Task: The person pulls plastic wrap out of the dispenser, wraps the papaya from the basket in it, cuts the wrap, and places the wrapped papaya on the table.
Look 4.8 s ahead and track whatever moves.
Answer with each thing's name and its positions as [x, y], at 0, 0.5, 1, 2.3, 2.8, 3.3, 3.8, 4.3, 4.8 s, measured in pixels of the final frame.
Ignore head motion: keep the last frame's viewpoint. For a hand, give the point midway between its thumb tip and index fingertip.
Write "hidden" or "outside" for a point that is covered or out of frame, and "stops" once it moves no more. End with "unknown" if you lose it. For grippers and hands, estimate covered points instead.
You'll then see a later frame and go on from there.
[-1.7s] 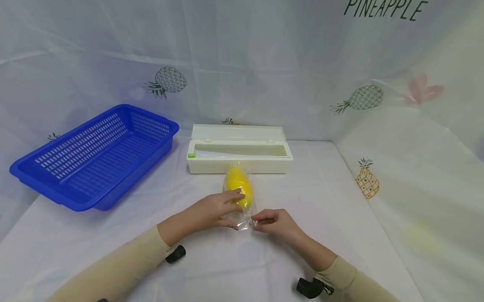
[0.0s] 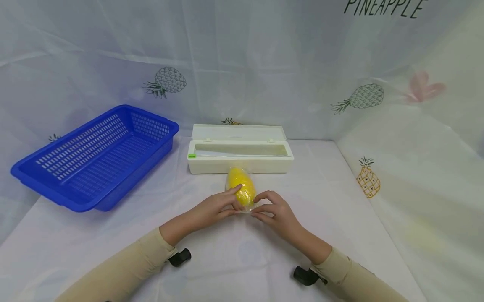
left hand: [239, 216] [241, 216] [240, 204] [240, 199] [239, 198] [238, 198] [241, 193] [240, 184] [233, 193]
right hand: [253, 219] [255, 212] [254, 199] [252, 197] [252, 193] [250, 188] [247, 193] stops

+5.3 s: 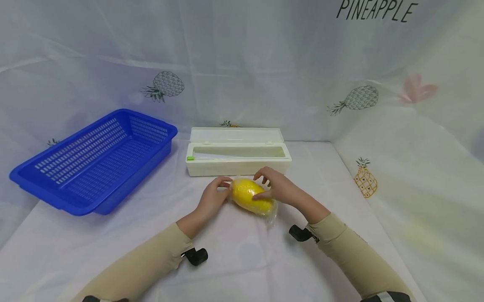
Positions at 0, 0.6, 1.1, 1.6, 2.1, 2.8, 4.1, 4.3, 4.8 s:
yellow papaya in plastic wrap: [252, 196] [252, 199] [235, 194] [234, 193] stops
left hand: [234, 187] [238, 183] [233, 177] stops
right hand: [254, 192] [251, 189] [241, 182] [242, 183] [239, 205] [231, 227] [244, 237] [251, 237] [248, 237]

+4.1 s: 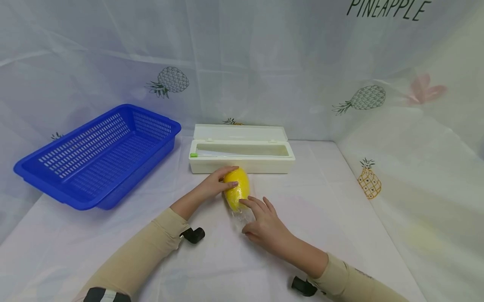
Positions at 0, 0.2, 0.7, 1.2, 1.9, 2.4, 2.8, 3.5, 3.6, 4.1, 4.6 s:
left hand: [239, 176] [239, 175] [239, 175] [238, 174] [239, 174] [239, 176] [239, 179] [228, 194] [228, 202] [234, 216] [235, 218]
right hand: [247, 236] [254, 235] [251, 236] [258, 235] [247, 234] [256, 211] [249, 223] [249, 227] [248, 227] [247, 233] [246, 231]

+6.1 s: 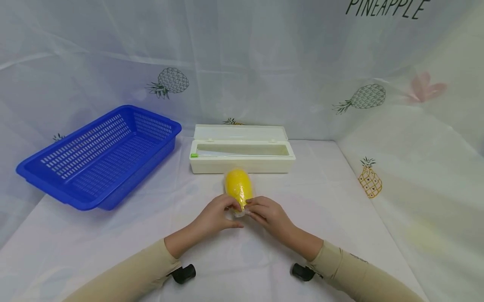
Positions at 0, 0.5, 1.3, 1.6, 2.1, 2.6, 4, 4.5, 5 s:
yellow papaya in plastic wrap: [239, 189] [239, 185] [243, 187] [244, 187] [237, 189] [232, 191] [232, 189] [237, 179] [238, 178]
left hand: [242, 222] [243, 212] [243, 190] [243, 192] [230, 178] [221, 174] [220, 181] [224, 176] [226, 177]
right hand: [247, 216] [249, 205] [250, 186] [249, 184] [240, 182] [237, 191] [243, 188] [250, 177] [254, 177]

